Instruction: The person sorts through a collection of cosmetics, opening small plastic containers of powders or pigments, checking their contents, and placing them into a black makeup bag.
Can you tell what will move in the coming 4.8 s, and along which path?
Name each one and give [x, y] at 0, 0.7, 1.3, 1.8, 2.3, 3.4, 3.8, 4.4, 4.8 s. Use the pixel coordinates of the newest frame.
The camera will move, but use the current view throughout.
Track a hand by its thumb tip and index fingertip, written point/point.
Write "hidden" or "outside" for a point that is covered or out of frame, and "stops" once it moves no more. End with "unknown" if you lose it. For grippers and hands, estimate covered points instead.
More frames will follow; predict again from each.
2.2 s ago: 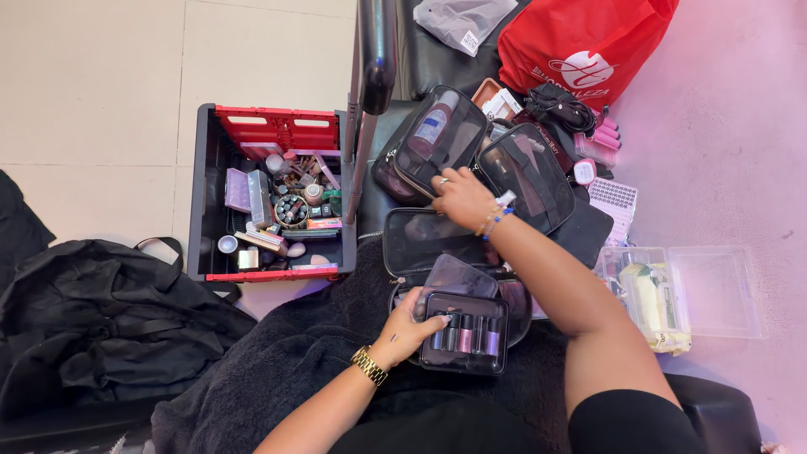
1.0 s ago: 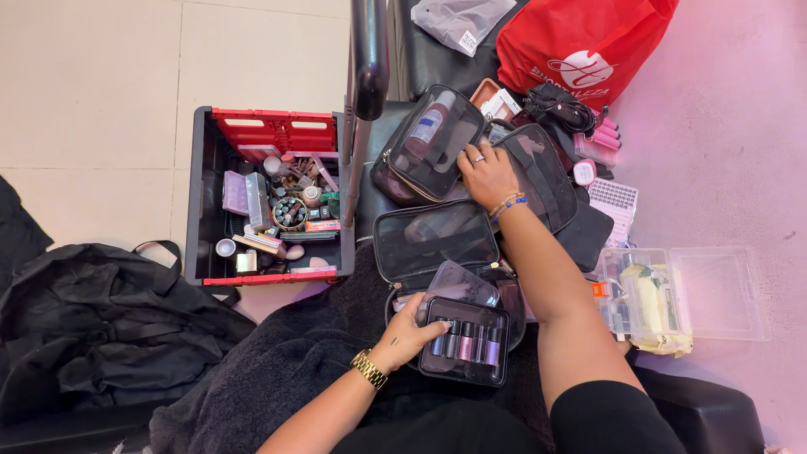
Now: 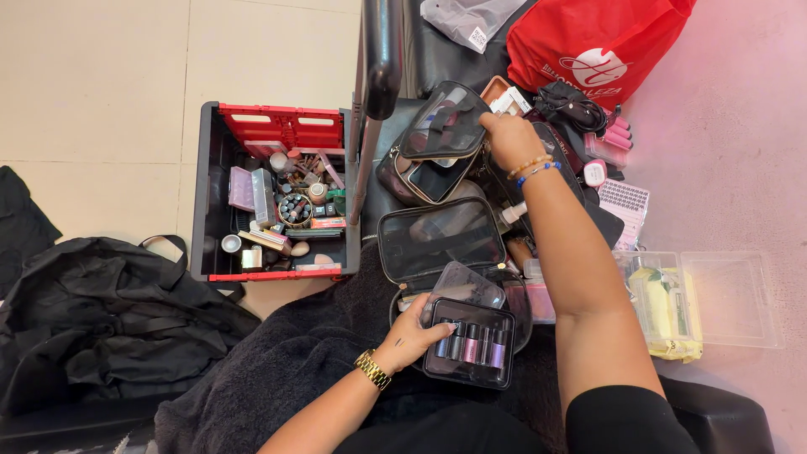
right hand: [490, 132]/[483, 123] [483, 89]/[466, 93] [493, 124]/[489, 111] [502, 78]/[495, 79] [496, 119]/[495, 106] [441, 131]/[432, 119] [442, 177]/[441, 135] [438, 179]/[433, 141] [442, 180]/[438, 151]

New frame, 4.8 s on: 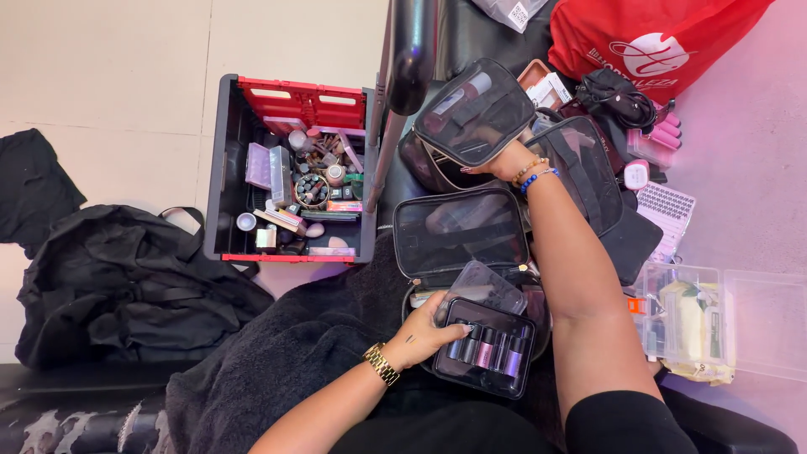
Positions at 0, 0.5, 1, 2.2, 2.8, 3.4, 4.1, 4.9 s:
right hand: [466, 173]/[464, 142] [464, 172]/[467, 142] [473, 165]/[471, 134] [471, 145]/[486, 119] [478, 154]/[474, 140] [478, 172]/[457, 153] [435, 149]/[420, 126] [472, 164]/[458, 162]

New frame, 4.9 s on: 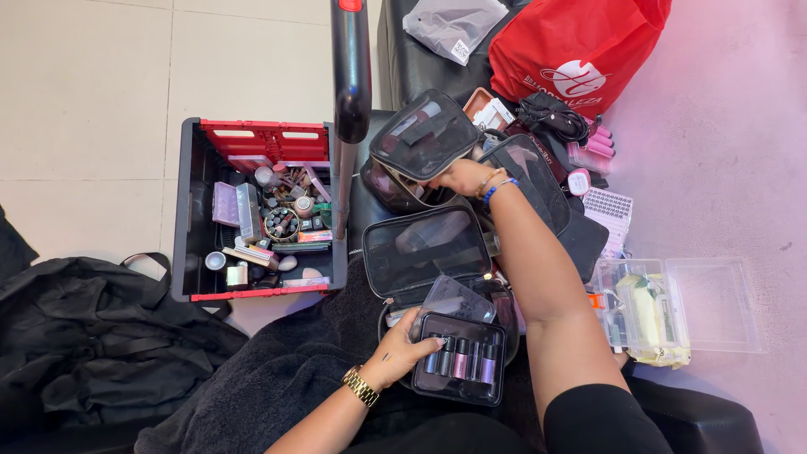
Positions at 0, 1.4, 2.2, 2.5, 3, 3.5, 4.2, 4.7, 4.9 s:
clear-lidded case of glitter vials: [459, 358] [456, 352] [365, 281] [352, 277] [348, 274] [358, 278] [364, 288] stops
orange-toned makeup palette: hidden [430, 184] [432, 188] [431, 187] [501, 243] [449, 318] [424, 304] stops
left hand: [441, 343]/[438, 311] [437, 336]/[435, 308] [333, 289]/[322, 265] [313, 288]/[302, 265] [312, 289]/[298, 261] [322, 289]/[308, 264] [328, 296]/[316, 265] stops
right hand: [436, 182]/[423, 181] [459, 190]/[445, 171] [453, 196]/[449, 179] [438, 170]/[458, 153] [510, 254]/[520, 206] [468, 345]/[451, 316] [441, 313]/[427, 291] [432, 312]/[436, 282] [443, 312]/[449, 289]

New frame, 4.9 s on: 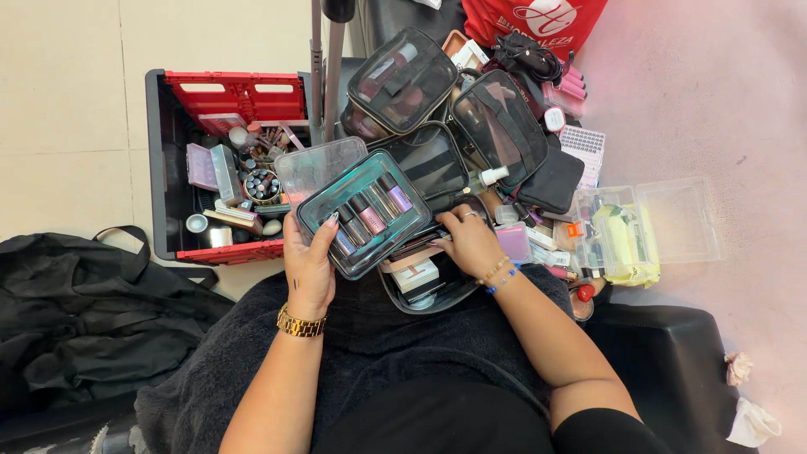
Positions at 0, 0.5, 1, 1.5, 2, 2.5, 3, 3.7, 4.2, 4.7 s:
clear-lidded case of glitter vials: [362, 213] [365, 212] [365, 212] [366, 212] [365, 212] [366, 212] [370, 215] [405, 241] [415, 229] [424, 224]
stack of white and beige palettes: [414, 270] [416, 273] [417, 253] [416, 255] [414, 255] [415, 254] [414, 260] hidden hidden hidden
left hand: [330, 220]/[316, 198] [333, 219]/[317, 197] [334, 219]/[317, 196] [334, 219]/[317, 196] [333, 219]/[317, 197] [333, 219]/[319, 197] [338, 221]/[324, 199] [378, 238]/[363, 213] [401, 267]/[416, 238] [415, 271]/[430, 244]
right hand: [436, 244]/[440, 223] [437, 301]/[413, 292] [434, 294]/[412, 271] [421, 277]/[428, 252] [412, 282]/[403, 257] [417, 276]/[401, 254] [425, 285]/[419, 243] [446, 238]/[428, 228] [459, 226]/[436, 217] [473, 220]/[432, 216]

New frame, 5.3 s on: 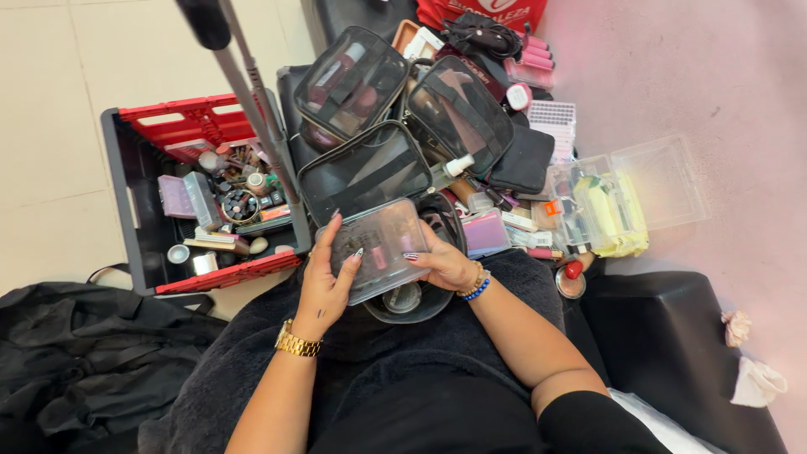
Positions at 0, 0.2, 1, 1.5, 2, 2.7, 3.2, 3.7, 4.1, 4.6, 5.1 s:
clear-lidded case of glitter vials: [376, 250] [378, 254] [697, 215] [620, 197] [636, 169] [539, 126] stops
left hand: [358, 258]/[340, 217] [362, 262]/[344, 220] [340, 248]/[336, 228] [346, 246]/[345, 229] stops
right hand: [413, 256]/[400, 217] [412, 250]/[400, 220] [730, 240]/[707, 218] [621, 211]/[634, 214] [646, 185]/[657, 187] [547, 142]/[567, 131] [600, 212]/[607, 202] [579, 255]/[578, 249] [635, 240]/[636, 238] [556, 225]/[582, 204] [558, 226]/[554, 218]

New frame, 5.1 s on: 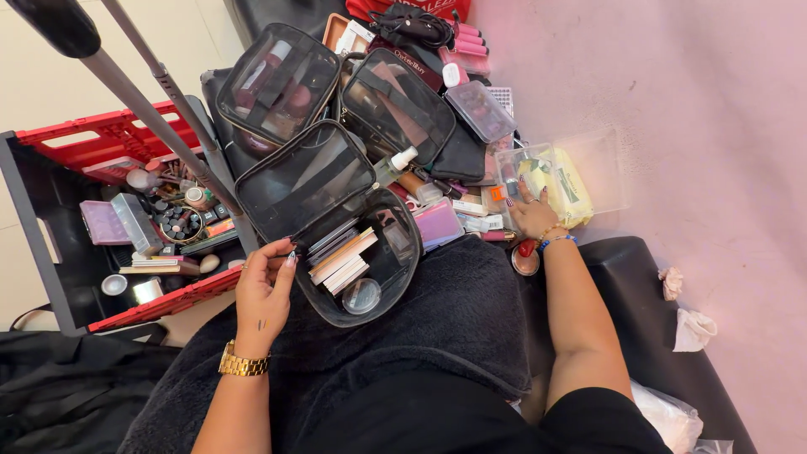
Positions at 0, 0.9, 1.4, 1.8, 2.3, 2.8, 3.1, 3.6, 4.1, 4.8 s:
small round clear jar: [361, 296] [361, 296] [361, 296] [361, 296] [361, 296] [356, 299] [349, 302] [347, 297] stops
left hand: [292, 260]/[288, 243] [292, 261]/[289, 243] [289, 262]/[286, 243] [289, 264]/[284, 245] [302, 278]/[267, 242] [300, 280]/[266, 244] [298, 280]/[267, 246] [298, 282]/[270, 246] [298, 282]/[269, 247] [320, 287]/[311, 273]
right hand: [511, 210]/[506, 202] [491, 195]/[493, 171] [492, 182]/[496, 172] [356, 268]/[364, 258] [356, 275]/[364, 262] [366, 301]/[373, 286] [368, 312]/[370, 308] [364, 312]/[339, 311] [360, 318]/[345, 303] [356, 315]/[352, 304]

